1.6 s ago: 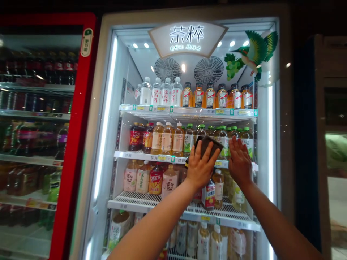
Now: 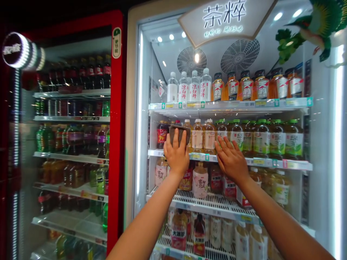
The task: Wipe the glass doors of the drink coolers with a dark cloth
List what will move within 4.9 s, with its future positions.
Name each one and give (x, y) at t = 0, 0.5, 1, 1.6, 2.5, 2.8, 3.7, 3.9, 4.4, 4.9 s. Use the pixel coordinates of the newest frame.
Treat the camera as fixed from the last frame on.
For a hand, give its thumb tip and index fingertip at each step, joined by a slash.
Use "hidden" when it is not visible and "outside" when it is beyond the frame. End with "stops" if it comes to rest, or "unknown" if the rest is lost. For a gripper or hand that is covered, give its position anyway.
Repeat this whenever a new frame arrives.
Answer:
dark cleaning cloth: (179, 136) (159, 142) (150, 142) (142, 146) (131, 167) (142, 152) (154, 142) (175, 158) (189, 155) (206, 156)
left hand: (187, 148)/(187, 132) (167, 150)/(166, 137) (156, 151)/(156, 138) (147, 154)/(146, 141) (137, 173)/(134, 161) (149, 160)/(148, 147) (161, 152)/(159, 138) (177, 170)/(182, 158) (191, 168)/(197, 155) (206, 169)/(213, 155)
right hand: (218, 155)/(215, 141) (218, 156)/(214, 143) (199, 161)/(190, 149) (183, 161)/(175, 149) (185, 161)/(174, 150) (185, 161)/(175, 149) (202, 164)/(191, 152) (222, 167)/(212, 154) (238, 169)/(230, 157) (241, 171)/(232, 159)

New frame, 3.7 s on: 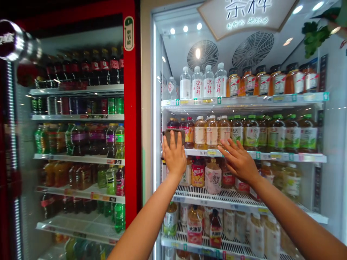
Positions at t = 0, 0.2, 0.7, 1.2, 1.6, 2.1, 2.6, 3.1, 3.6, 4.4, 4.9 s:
dark cleaning cloth: (174, 138) (196, 153) (211, 150) (228, 150) (228, 138) (238, 134) (250, 132) (256, 139) (284, 152) (297, 168) (324, 167)
left hand: (182, 147)/(180, 133) (198, 165)/(204, 153) (213, 162)/(220, 149) (229, 163)/(238, 149) (235, 150)/(236, 134) (245, 145)/(247, 129) (254, 145)/(261, 127) (258, 151)/(267, 136) (276, 161)/(301, 152) (293, 179)/(321, 177) (320, 174)/outside
right hand: (226, 158)/(217, 146) (245, 160)/(238, 148) (261, 162)/(256, 150) (263, 163)/(256, 152) (265, 162)/(256, 151) (293, 169)/(283, 156) (286, 168)/(280, 155) (307, 170)/(303, 156) (316, 169)/(320, 154) (320, 168)/(323, 153) outside

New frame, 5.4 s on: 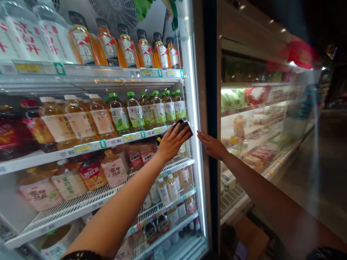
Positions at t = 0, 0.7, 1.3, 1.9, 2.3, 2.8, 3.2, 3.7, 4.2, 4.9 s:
dark cleaning cloth: (181, 131) (191, 137) (199, 128) (198, 128) (190, 131) (169, 141) (165, 144) (141, 155) (118, 166) (117, 168)
left hand: (180, 141)/(192, 133) (191, 145)/(201, 136) (198, 137)/(208, 130) (198, 137)/(206, 127) (190, 143)/(198, 130) (174, 150)/(177, 135) (166, 157)/(171, 141) (147, 165)/(148, 150) (128, 172)/(130, 156) (120, 177)/(122, 161)
right hand: (208, 144)/(196, 134) (210, 144)/(201, 140) (215, 147)/(207, 146) (216, 152)/(208, 151) (215, 154)/(207, 152) (208, 152)/(200, 149) (199, 156)/(191, 153) (185, 162)/(175, 157) (167, 166)/(157, 157) (158, 168)/(153, 156)

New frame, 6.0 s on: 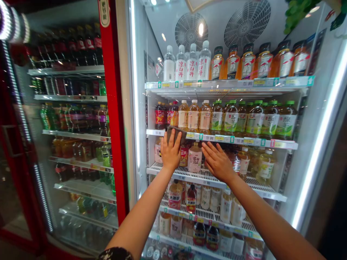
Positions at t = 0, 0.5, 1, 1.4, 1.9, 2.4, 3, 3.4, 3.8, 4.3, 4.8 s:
dark cleaning cloth: (176, 137) (176, 135) (169, 140) (159, 156) (142, 150) (135, 147) (131, 159) (131, 146) (130, 155) (143, 159) (168, 166)
left hand: (179, 147)/(180, 133) (176, 145)/(181, 133) (171, 149)/(174, 137) (162, 163)/(164, 151) (147, 157)/(145, 145) (142, 152)/(136, 141) (137, 164)/(132, 154) (138, 152)/(132, 141) (137, 160)/(131, 150) (149, 164)/(145, 153) (169, 174)/(174, 164)

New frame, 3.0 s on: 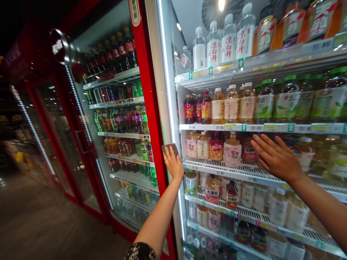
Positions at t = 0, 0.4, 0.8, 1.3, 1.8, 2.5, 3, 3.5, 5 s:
dark cleaning cloth: (170, 152) (169, 139) (169, 148) (182, 151) (208, 157) (213, 144) (224, 157) (255, 165) (302, 144)
left hand: (176, 156)/(170, 146) (176, 144)/(169, 134) (176, 152)/(169, 143) (188, 156)/(183, 145) (209, 166)/(215, 156) (216, 155)/(220, 143) (225, 166)/(233, 156) (250, 174)/(269, 167) (306, 158)/(322, 137)
right hand: (255, 156)/(250, 143) (256, 157)/(252, 143) (255, 156)/(251, 143) (256, 155)/(251, 141) (255, 153)/(251, 140) (257, 152)/(249, 138) (268, 155)/(258, 140) (333, 179)/(316, 163) outside

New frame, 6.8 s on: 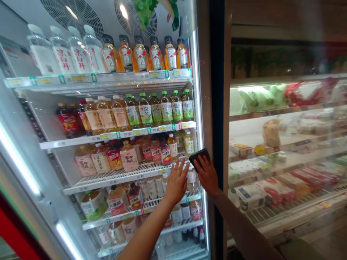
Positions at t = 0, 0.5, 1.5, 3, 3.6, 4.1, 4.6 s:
dark cleaning cloth: (200, 159) (205, 159) (201, 167) (183, 176) (172, 183) (163, 190) (156, 189)
left hand: (183, 177)/(189, 163) (174, 189)/(176, 170) (173, 194)/(177, 170) (139, 205)/(143, 184) (129, 205)/(134, 182) (128, 202)/(135, 182) (120, 204)/(130, 187)
right hand: (201, 171)/(195, 161) (204, 171)/(200, 160) (198, 178)/(195, 166) (184, 188)/(175, 176) (174, 196)/(163, 187) (164, 201)/(154, 193) (158, 202)/(144, 194)

